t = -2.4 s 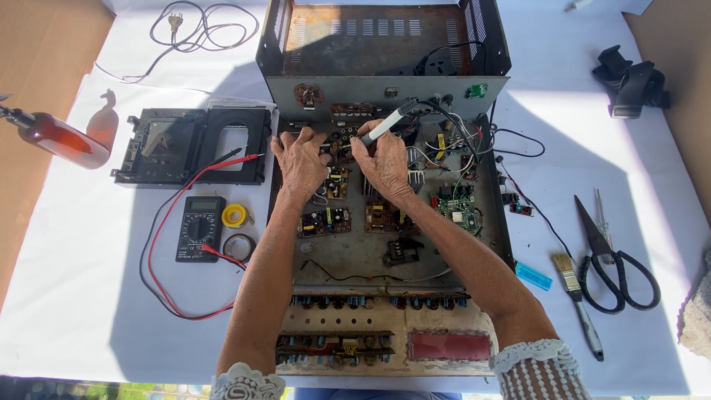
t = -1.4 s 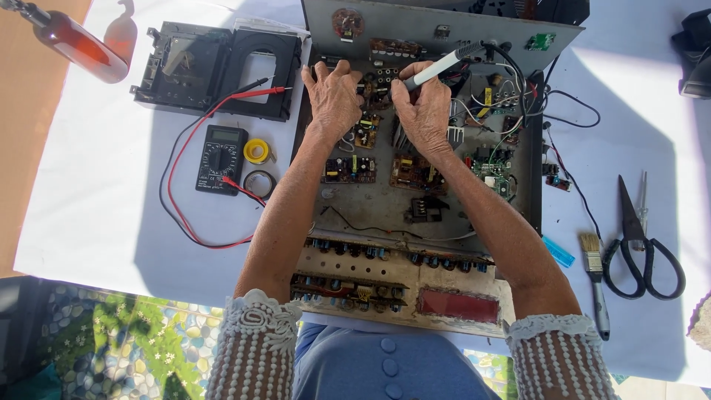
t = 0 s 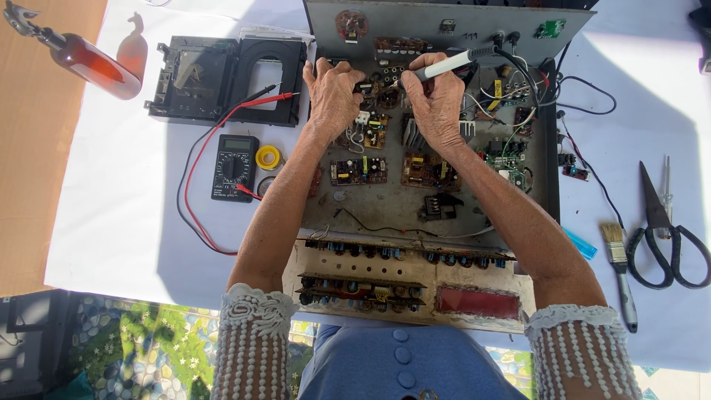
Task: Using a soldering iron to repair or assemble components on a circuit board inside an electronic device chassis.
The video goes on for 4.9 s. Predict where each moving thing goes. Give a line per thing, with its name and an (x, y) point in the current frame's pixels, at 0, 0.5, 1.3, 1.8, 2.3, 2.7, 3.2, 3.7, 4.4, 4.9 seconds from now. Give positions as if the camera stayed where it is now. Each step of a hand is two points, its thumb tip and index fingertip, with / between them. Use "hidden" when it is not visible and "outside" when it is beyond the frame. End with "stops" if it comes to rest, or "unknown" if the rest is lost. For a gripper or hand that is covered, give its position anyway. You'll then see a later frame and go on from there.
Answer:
white-handled soldering iron: (437, 69) (435, 68) (433, 70) (441, 70) (424, 76) (419, 80) (425, 80) (432, 77) (422, 79) (422, 77)
right hand: (405, 73)/(411, 70) (403, 74)/(410, 70) (400, 77)/(407, 73) (409, 72)/(414, 74) (392, 84)/(395, 75) (389, 88)/(392, 77) (392, 86)/(396, 72) (399, 76)/(405, 67) (391, 80)/(399, 64) (395, 77)/(400, 63)

